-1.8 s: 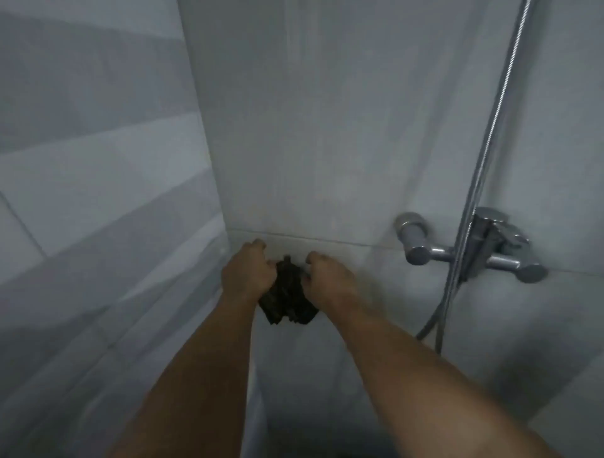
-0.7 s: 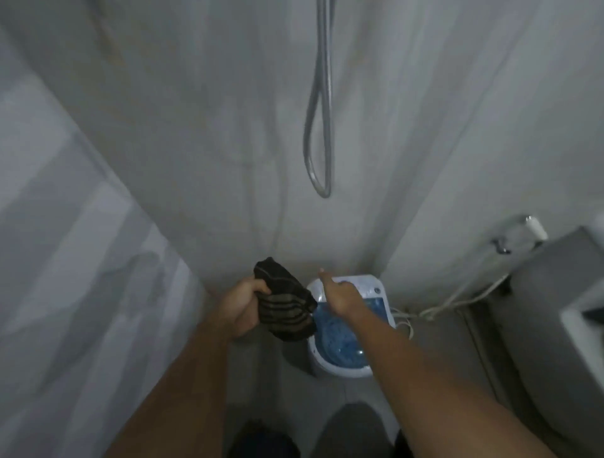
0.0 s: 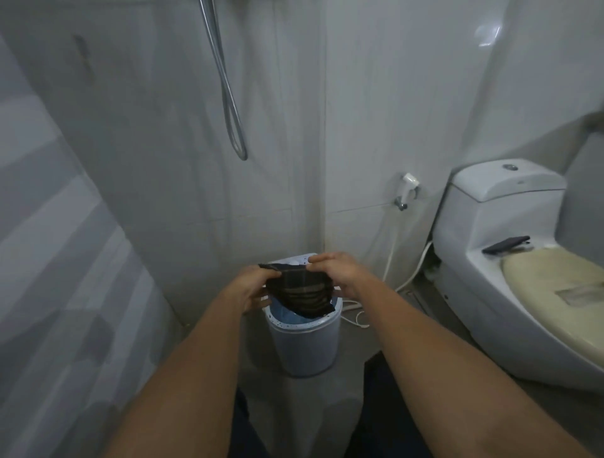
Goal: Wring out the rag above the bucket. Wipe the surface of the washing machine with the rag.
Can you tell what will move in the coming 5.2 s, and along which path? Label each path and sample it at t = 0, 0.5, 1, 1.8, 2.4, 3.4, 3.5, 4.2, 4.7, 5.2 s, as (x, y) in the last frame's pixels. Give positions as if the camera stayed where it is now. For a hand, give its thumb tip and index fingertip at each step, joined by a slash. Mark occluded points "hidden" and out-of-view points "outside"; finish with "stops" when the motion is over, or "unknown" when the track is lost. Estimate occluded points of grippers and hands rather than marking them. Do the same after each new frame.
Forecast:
dark striped rag: (301, 290) (301, 319) (296, 295) (300, 317) (286, 273) (263, 260) (261, 272) (262, 273) (274, 274) (274, 277)
left hand: (281, 277)/(282, 274) (277, 308)/(272, 295) (285, 277)/(274, 261) (295, 308)/(289, 302) (251, 279)/(256, 298) (262, 303)/(267, 303) stops
right hand: (307, 270)/(306, 264) (306, 306)/(310, 301) (300, 267)/(301, 270) (300, 300)/(306, 300) (286, 278)/(283, 275) (271, 270)/(266, 260) (271, 281)/(264, 270) (269, 282)/(264, 272) (276, 282)/(276, 274) (277, 287)/(275, 276)

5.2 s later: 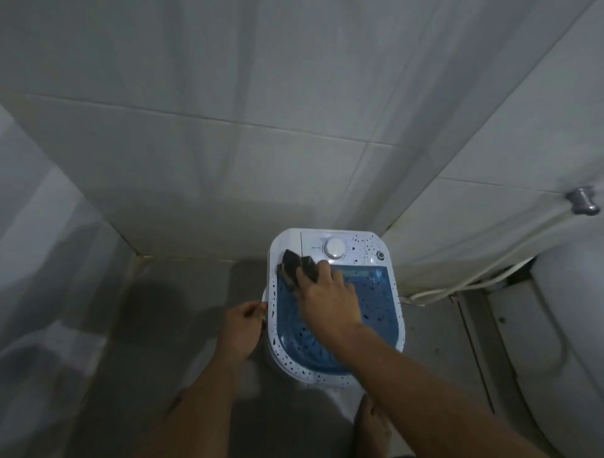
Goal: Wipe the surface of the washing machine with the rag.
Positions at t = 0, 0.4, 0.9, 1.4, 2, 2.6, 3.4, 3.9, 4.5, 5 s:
dark striped rag: (298, 268) (302, 255) (298, 215) (316, 217) (323, 217) (362, 241) (356, 240) (373, 234) (350, 264) (361, 245)
right hand: (300, 290)/(301, 265) (302, 275)/(307, 259) (303, 232)/(304, 217) (324, 235)/(328, 223) (331, 226)/(337, 219) (372, 257)/(368, 239) (368, 257)/(362, 238) (379, 259)/(378, 236) (354, 287)/(352, 262) (367, 268)/(363, 243)

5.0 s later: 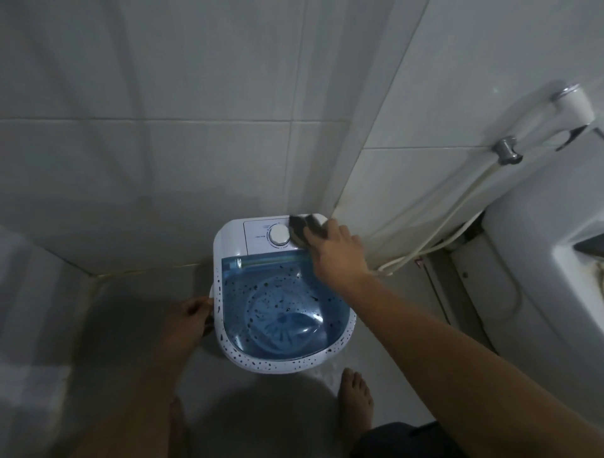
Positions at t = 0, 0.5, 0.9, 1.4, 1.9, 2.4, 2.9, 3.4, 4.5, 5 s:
dark striped rag: (306, 229) (311, 221) (300, 251) (333, 224) (356, 312) (345, 247) (292, 380) (277, 360) (223, 355) (220, 321)
right hand: (315, 251)/(308, 227) (329, 240)/(321, 219) (313, 274)/(304, 250) (339, 239)/(334, 224) (346, 336)/(355, 308) (345, 263)/(345, 248) (294, 406)/(289, 370) (288, 398)/(274, 363) (249, 386)/(226, 357) (239, 341)/(224, 315)

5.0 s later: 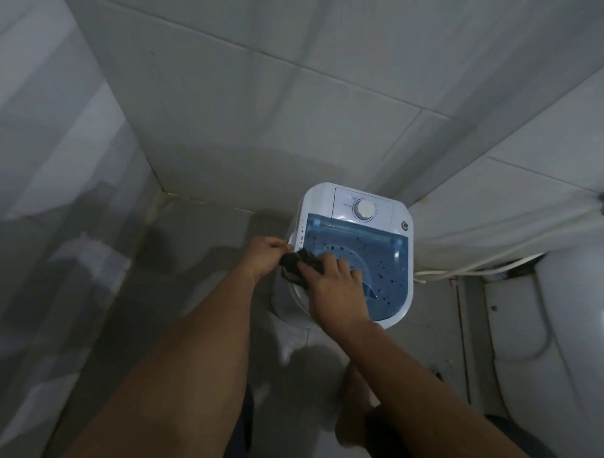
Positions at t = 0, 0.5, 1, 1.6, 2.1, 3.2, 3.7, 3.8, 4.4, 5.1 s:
dark striped rag: (299, 265) (308, 217) (302, 253) (303, 246) (299, 226) (303, 260) (323, 190) (301, 224) (301, 207) (310, 222)
right hand: (311, 287)/(304, 262) (324, 229)/(312, 206) (323, 274)/(307, 250) (317, 264)/(305, 240) (313, 250)/(302, 225) (317, 281)/(309, 258) (335, 214)/(327, 190) (315, 239)/(305, 221) (309, 221)/(309, 209) (318, 211)/(308, 202)

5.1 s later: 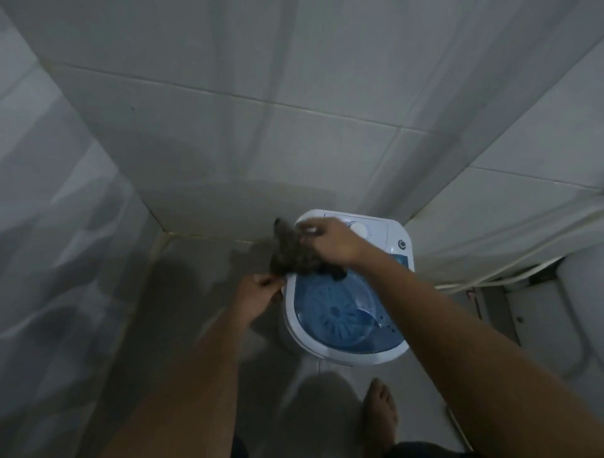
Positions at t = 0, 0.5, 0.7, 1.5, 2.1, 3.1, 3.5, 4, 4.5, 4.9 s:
dark striped rag: (299, 253) (283, 272) (310, 237) (378, 254) (414, 298) (391, 336) (294, 336) (305, 204) (307, 329) (305, 221)
right hand: (306, 241)/(296, 232) (294, 297)/(281, 266) (319, 246)/(307, 218) (370, 269)/(376, 251) (406, 314)/(409, 294) (388, 348)/(399, 326) (299, 370)/(294, 332) (317, 214)/(308, 194) (310, 321)/(290, 308) (308, 238)/(307, 219)

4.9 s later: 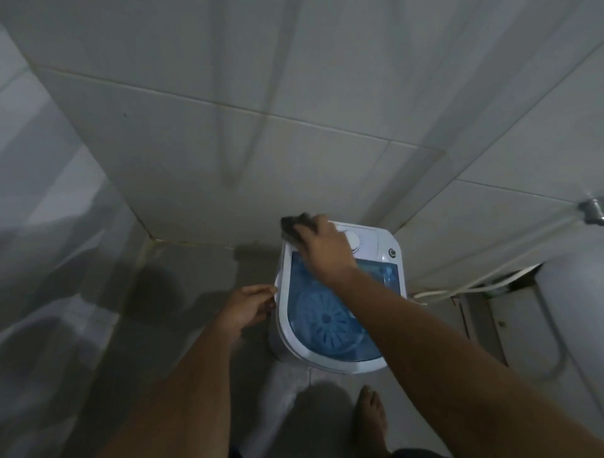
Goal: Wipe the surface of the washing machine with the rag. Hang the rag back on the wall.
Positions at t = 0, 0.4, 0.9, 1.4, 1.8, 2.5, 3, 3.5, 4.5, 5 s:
dark striped rag: (298, 229) (313, 254) (305, 329) (272, 387) (317, 278) (339, 288) (261, 325) (386, 388) hidden hidden
left hand: (277, 291)/(280, 288) (277, 293)/(281, 291) (276, 292)/(279, 289) (277, 291)/(279, 291) (277, 292)/(279, 292) (278, 290)/(279, 290) (252, 292)/(262, 292) (383, 346)/(380, 339) unknown
right hand: (301, 247)/(300, 228) (314, 253)/(308, 238) (307, 331)/(291, 308) (292, 405)/(281, 402) (323, 282)/(327, 255) (341, 285)/(340, 256) (273, 341)/(258, 313) (399, 361)/(397, 303) unknown

